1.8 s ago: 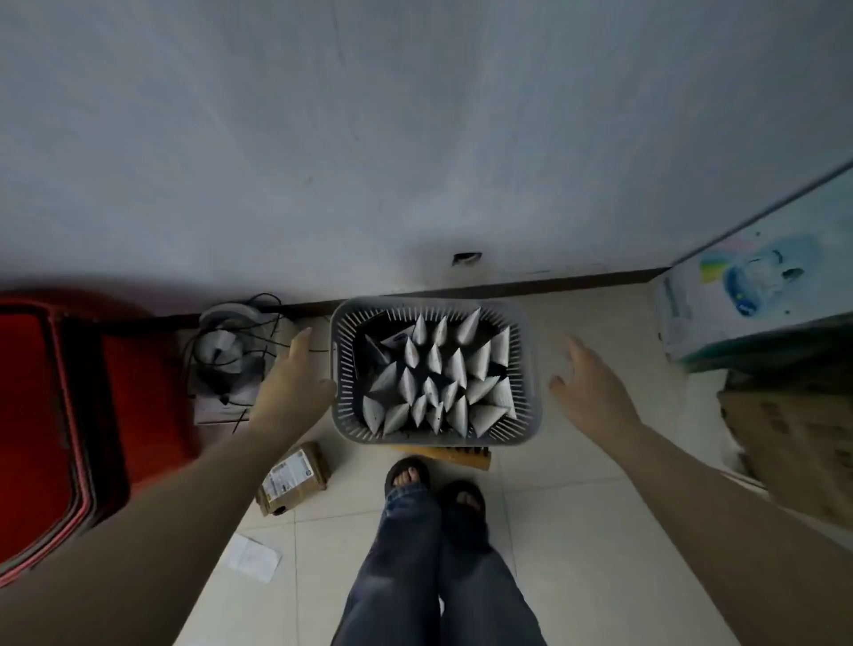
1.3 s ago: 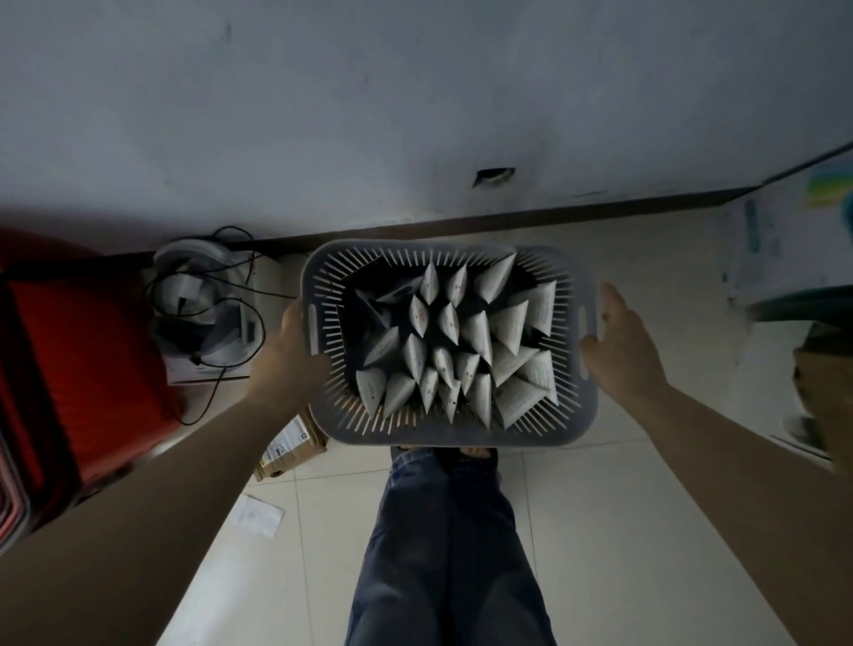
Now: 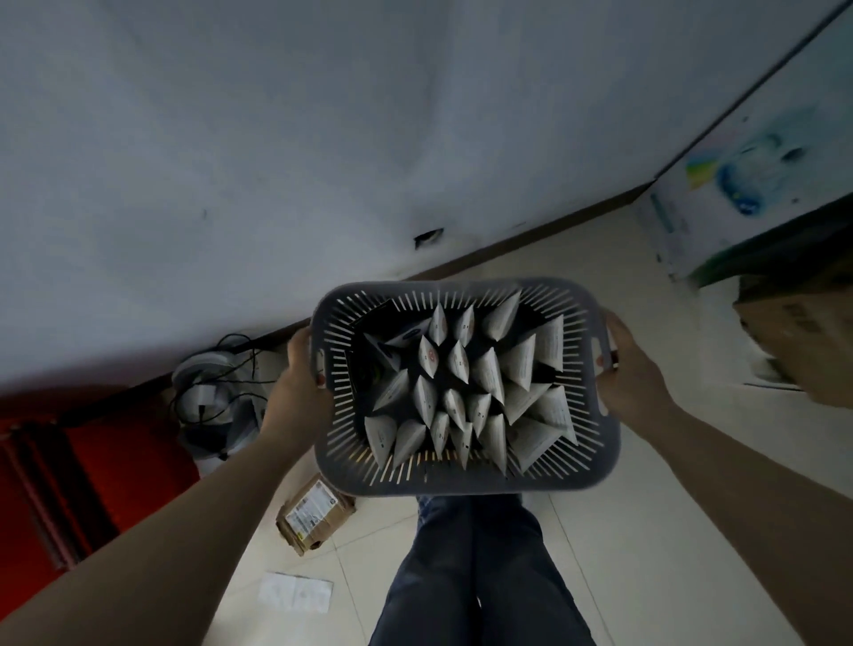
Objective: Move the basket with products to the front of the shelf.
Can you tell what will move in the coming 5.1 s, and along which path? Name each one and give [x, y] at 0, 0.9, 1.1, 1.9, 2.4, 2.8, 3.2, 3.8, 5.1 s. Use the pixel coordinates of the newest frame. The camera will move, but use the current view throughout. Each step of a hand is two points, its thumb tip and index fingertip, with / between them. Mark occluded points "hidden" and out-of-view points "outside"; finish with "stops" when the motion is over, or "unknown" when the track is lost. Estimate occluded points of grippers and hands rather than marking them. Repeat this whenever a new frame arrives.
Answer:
gray slotted plastic basket: [464, 388] outside outside outside outside outside outside outside outside
left hand: [341, 373]/[316, 330] outside outside outside outside outside outside outside outside
right hand: [598, 367]/[600, 307] outside outside outside outside outside outside outside outside

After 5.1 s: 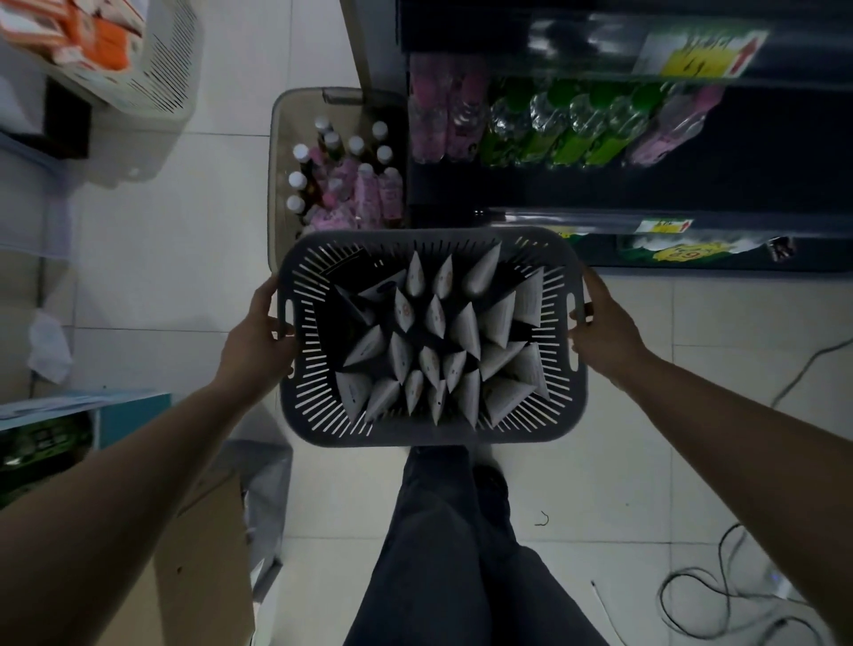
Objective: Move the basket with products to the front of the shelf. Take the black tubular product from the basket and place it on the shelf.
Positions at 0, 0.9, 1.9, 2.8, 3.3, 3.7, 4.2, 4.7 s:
left hand: [300, 334]/[279, 268] [312, 341]/[307, 342] [312, 336]/[315, 328] [220, 4]/[271, 7] unknown
right hand: [561, 323]/[577, 258] [380, 288]/[352, 271] [353, 264]/[334, 261] outside unknown

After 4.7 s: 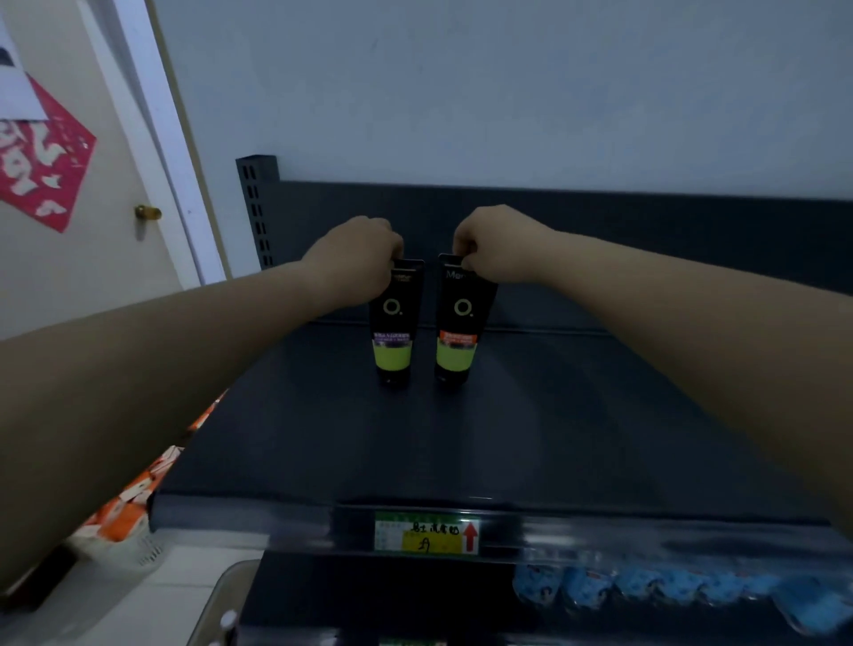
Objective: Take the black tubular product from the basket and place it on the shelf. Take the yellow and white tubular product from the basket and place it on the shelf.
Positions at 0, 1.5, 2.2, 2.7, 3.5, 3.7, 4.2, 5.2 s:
black tube with purple and green bands: [393, 321] [396, 294] stops
black tube with orange and green bands: [461, 320] [447, 301] stops
left hand: [384, 254]/[393, 255] [11, 474]/outside outside outside outside outside outside outside
right hand: [471, 252]/[457, 255] [65, 462]/[45, 387] outside outside outside outside outside outside

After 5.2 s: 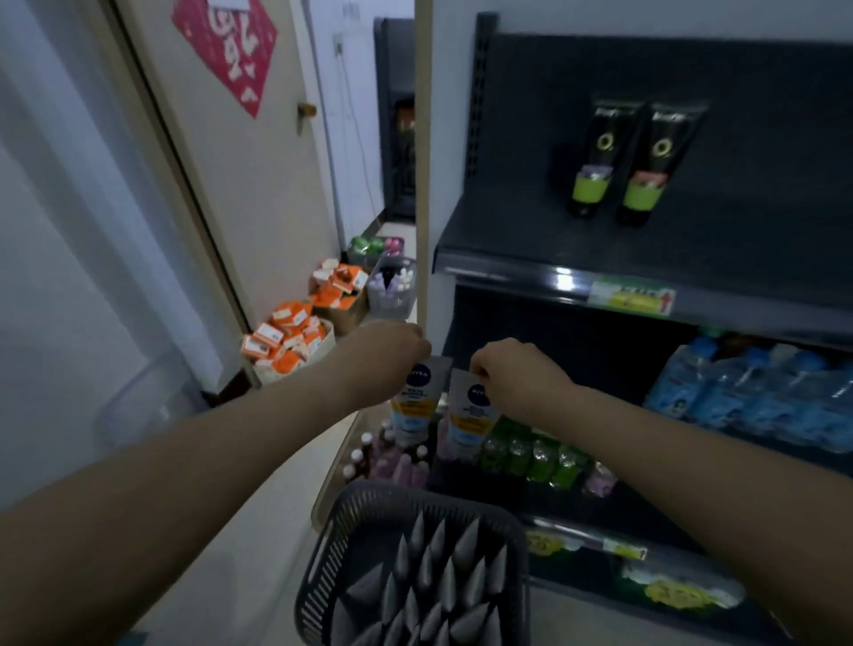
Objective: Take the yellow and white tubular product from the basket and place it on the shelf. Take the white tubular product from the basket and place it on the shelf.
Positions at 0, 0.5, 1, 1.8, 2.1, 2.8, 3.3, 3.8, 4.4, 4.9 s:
yellow and white Nivea tube: [417, 398] [514, 287] [594, 183] [608, 173] [604, 175] stops
yellow and white Nivea tube: [471, 414] [596, 316] [688, 195] [681, 182] [675, 185] [676, 194] stops
left hand: [402, 354]/[421, 352] [517, 224]/[540, 227] [603, 110]/[602, 122] [604, 124]/[602, 135] [600, 127]/[599, 138] [558, 146]/[548, 119] [375, 272]/[352, 239] [328, 450]/[305, 423] [344, 596]/[332, 587] [327, 621]/[330, 618]
right hand: [492, 378]/[480, 385] [623, 255]/[603, 265] [727, 116]/[696, 135] [711, 127]/[688, 139] [705, 132]/[686, 146] [589, 141]/[579, 102] [399, 272]/[376, 241] [351, 438]/[325, 413] [367, 561]/[354, 552] [370, 574]/[364, 578]

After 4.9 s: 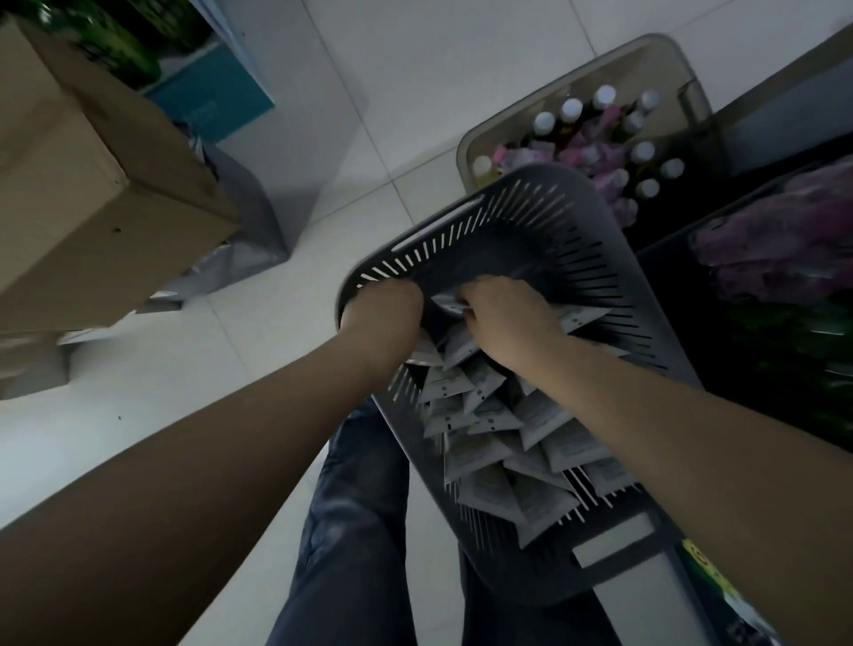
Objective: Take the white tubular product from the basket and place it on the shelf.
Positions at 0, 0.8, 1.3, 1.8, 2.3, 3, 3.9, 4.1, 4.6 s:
white tube: [407, 326] [447, 311] [614, 422] hidden hidden hidden hidden hidden hidden
white tube: [450, 304] [487, 286] [673, 391] outside hidden hidden hidden hidden hidden
left hand: [385, 311]/[393, 304] [431, 290]/[433, 292] [579, 330]/[581, 313] unknown
right hand: [472, 309]/[461, 302] [521, 266]/[520, 274] outside/[828, 469] unknown

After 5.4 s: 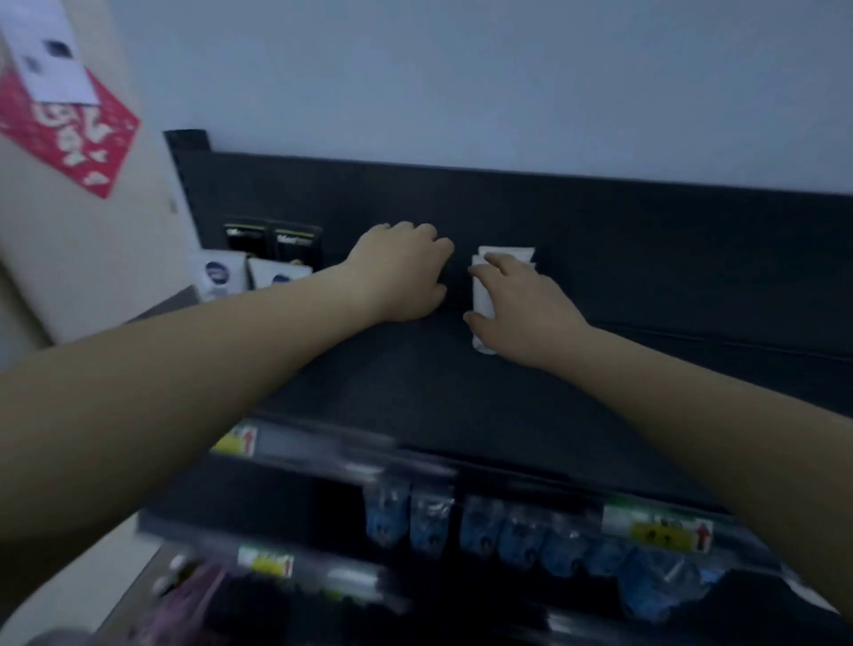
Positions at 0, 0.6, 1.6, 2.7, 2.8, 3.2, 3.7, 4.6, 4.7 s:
left hand: [445, 282]/[443, 249] [79, 608]/[70, 530] outside outside outside outside outside outside/[7, 621] outside/[38, 603]
right hand: [463, 309]/[471, 263] [106, 615]/[98, 523] outside outside outside outside outside [75, 623]/[83, 633] [116, 610]/[119, 620]

